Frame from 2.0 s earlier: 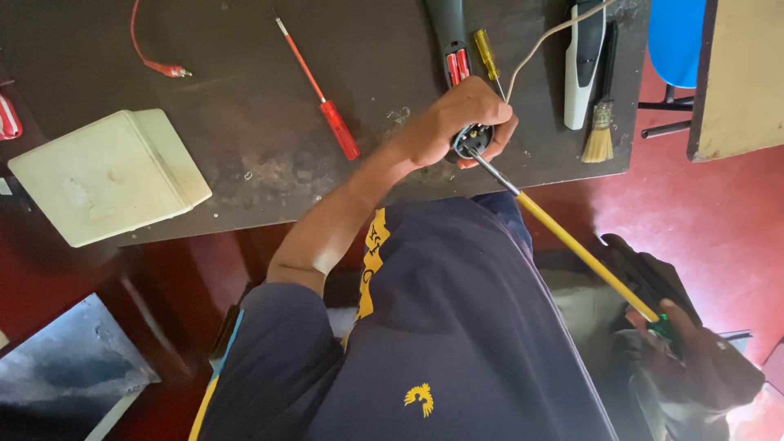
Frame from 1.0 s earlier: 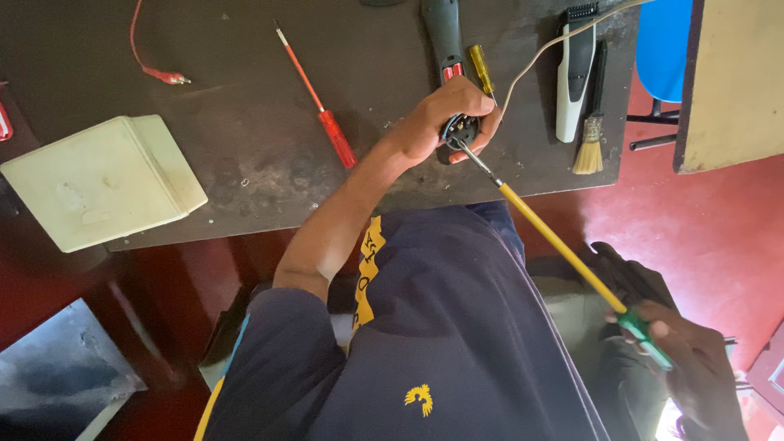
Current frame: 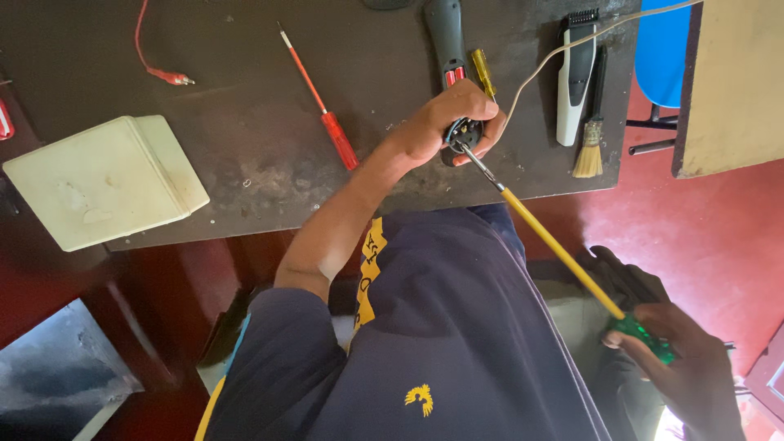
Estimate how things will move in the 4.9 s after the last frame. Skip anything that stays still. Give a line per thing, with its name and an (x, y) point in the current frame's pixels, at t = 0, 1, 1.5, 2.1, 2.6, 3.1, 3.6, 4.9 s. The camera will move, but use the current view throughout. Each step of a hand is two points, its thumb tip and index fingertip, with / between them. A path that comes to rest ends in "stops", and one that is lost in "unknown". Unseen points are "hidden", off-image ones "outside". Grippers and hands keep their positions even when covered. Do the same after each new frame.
long yellow screwdriver with green handle: (564, 255) (562, 255) (569, 256) (571, 261) (578, 270) (582, 270) (586, 276) (631, 276)
right hand: (623, 341)/(640, 318) (627, 331)/(630, 316) (627, 341)/(647, 324) (632, 349)/(653, 326) (651, 368)/(659, 356) (650, 364)/(664, 345) (661, 382)/(662, 366) (702, 377)/(719, 370)

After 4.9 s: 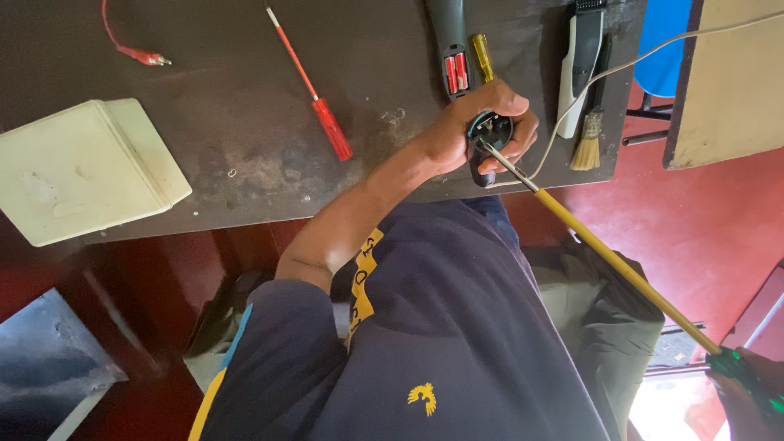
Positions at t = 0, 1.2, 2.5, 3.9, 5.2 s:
black corded hair trimmer body: (486, 138) (494, 156) (499, 195) (510, 178) (506, 177)
long yellow screwdriver with green handle: (627, 271) (614, 284) (606, 305) (600, 292) (593, 286)
left hand: (515, 98)/(496, 156) (526, 124)/(505, 167) (535, 159)/(508, 194) (551, 139)/(517, 188) (553, 145)/(516, 192)
right hand: (693, 370)/(710, 363) (695, 375)/(700, 358) (667, 372)/(674, 360) (659, 366)/(659, 355) (659, 358)/(654, 349)

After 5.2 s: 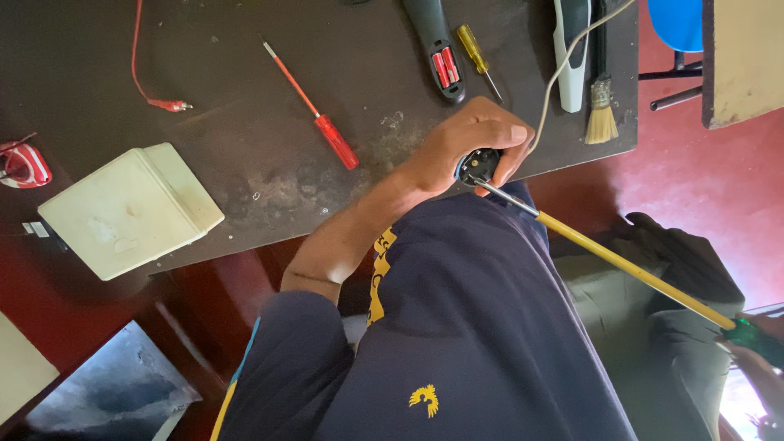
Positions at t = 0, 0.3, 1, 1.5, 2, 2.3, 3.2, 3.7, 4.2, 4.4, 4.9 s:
black corded hair trimmer body: (479, 165) (478, 165) (464, 142) (446, 103) (432, 94) (434, 94) (428, 89) (429, 85) (427, 84) stops
long yellow screwdriver with green handle: (636, 271) (629, 268) (613, 247) (553, 218) (543, 208) (549, 208) (543, 203) (543, 198) (538, 191) (527, 191) (543, 182)
left hand: (517, 127)/(494, 179) (515, 125)/(491, 177) (495, 105)/(475, 153) (472, 69)/(460, 114) (461, 64)/(444, 108) (464, 65)/(446, 107) (453, 56)/(442, 100) (453, 50)/(442, 96) (452, 43)/(439, 89) (442, 35)/(434, 82) (445, 34)/(433, 83)
right hand: (723, 346)/(718, 335) (723, 341)/(715, 330) (699, 332)/(718, 317) (610, 300)/(625, 290) (599, 295)/(614, 288) (621, 282)/(619, 292) (617, 272)/(618, 270) (611, 266)/(612, 269) (591, 265)/(602, 260) (576, 267)/(581, 265) (612, 248)/(615, 242)

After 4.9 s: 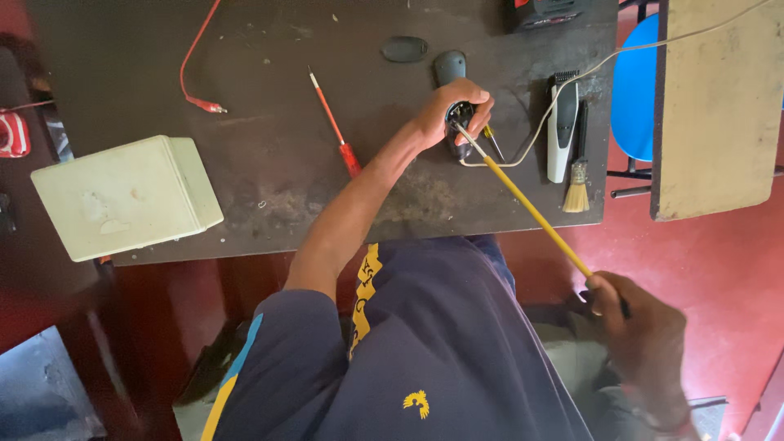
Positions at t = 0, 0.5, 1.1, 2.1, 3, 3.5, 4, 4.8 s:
black corded hair trimmer body: (458, 125) (449, 130) (442, 130) (433, 127) (422, 118) (418, 117) (412, 106) (418, 70)
long yellow screwdriver with green handle: (541, 220) (554, 208) (554, 202) (539, 208) (513, 204) (520, 199) (513, 184) (491, 166)
left hand: (484, 92)/(464, 127) (477, 93)/(463, 127) (471, 93)/(457, 127) (460, 93)/(445, 128) (446, 84)/(433, 117) (443, 85)/(431, 120) (434, 73)/(423, 105) (459, 22)/(439, 56)
right hand: (595, 278)/(597, 275) (612, 277)/(633, 267) (612, 256)/(634, 242) (596, 271)/(598, 263) (567, 266)/(576, 270) (578, 257)/(580, 260) (572, 247)/(585, 235) (513, 215)/(528, 205)

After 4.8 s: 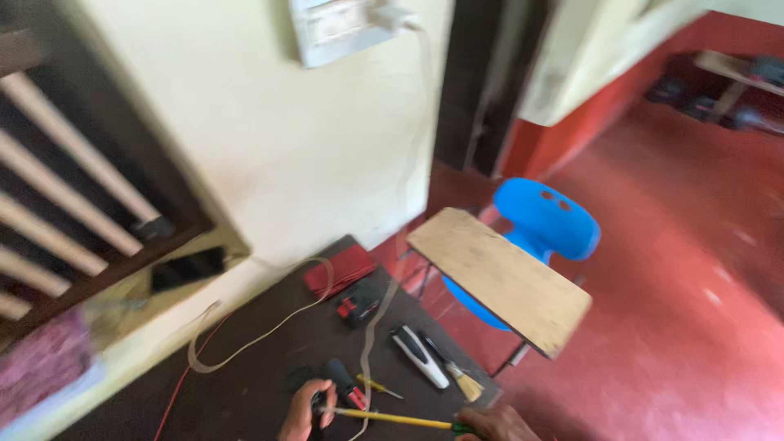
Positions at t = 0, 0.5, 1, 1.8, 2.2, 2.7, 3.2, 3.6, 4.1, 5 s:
black corded hair trimmer body: (318, 410) hidden hidden (332, 405) (330, 405) (300, 379) (299, 374) (300, 372) (290, 382) (263, 393)
long yellow screwdriver with green handle: (408, 420) outside outside outside (442, 428) (408, 389) (400, 370) (395, 339) (385, 344) (367, 363)
right hand: (455, 437)/(457, 420) outside outside outside outside/(507, 440) (468, 404)/(466, 387) (456, 369)/(455, 362) (440, 320)/(437, 314) (436, 328)/(432, 319) (419, 349)/(414, 335)

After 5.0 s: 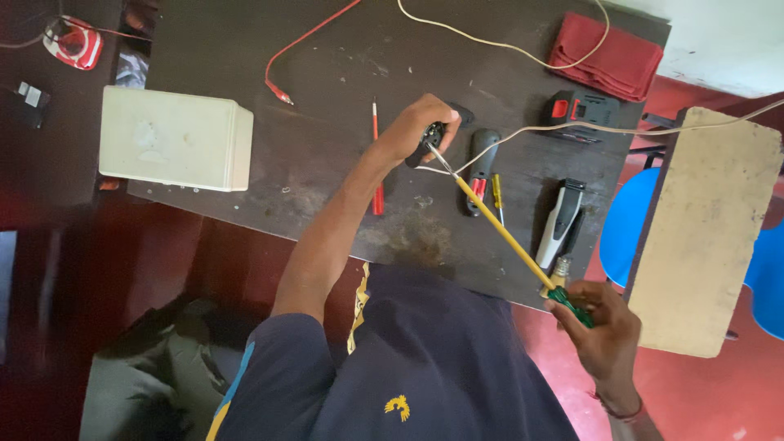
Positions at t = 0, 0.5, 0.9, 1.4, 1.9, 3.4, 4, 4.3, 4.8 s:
black corded hair trimmer body: (428, 141) (419, 135) (414, 131) (408, 125) (413, 143) (422, 114) (451, 163) (471, 177) (573, 241)
long yellow screwdriver with green handle: (507, 236) (492, 233) (476, 235) (546, 206) (522, 204) (461, 205) (456, 222) stops
small yellow-handled screwdriver: (499, 201) (499, 201) (499, 201) (499, 201) (499, 201) (499, 201) (510, 207) (537, 300) outside
left hand: (452, 110)/(436, 146) (440, 109)/(427, 141) (434, 101)/(419, 134) (377, 50)/(413, 89) (383, 84)/(411, 107) (421, 133)/(425, 97) (469, 195)/(466, 128) (490, 213)/(495, 165) (589, 262)/(600, 230)
right hand: (553, 304)/(568, 289) (549, 298)/(543, 284) (535, 289)/(509, 295) (564, 291)/(569, 270) (537, 282)/(540, 264) (485, 240)/(499, 229) (509, 223)/(518, 225) (523, 302)/(518, 293) (593, 372)/(603, 343)

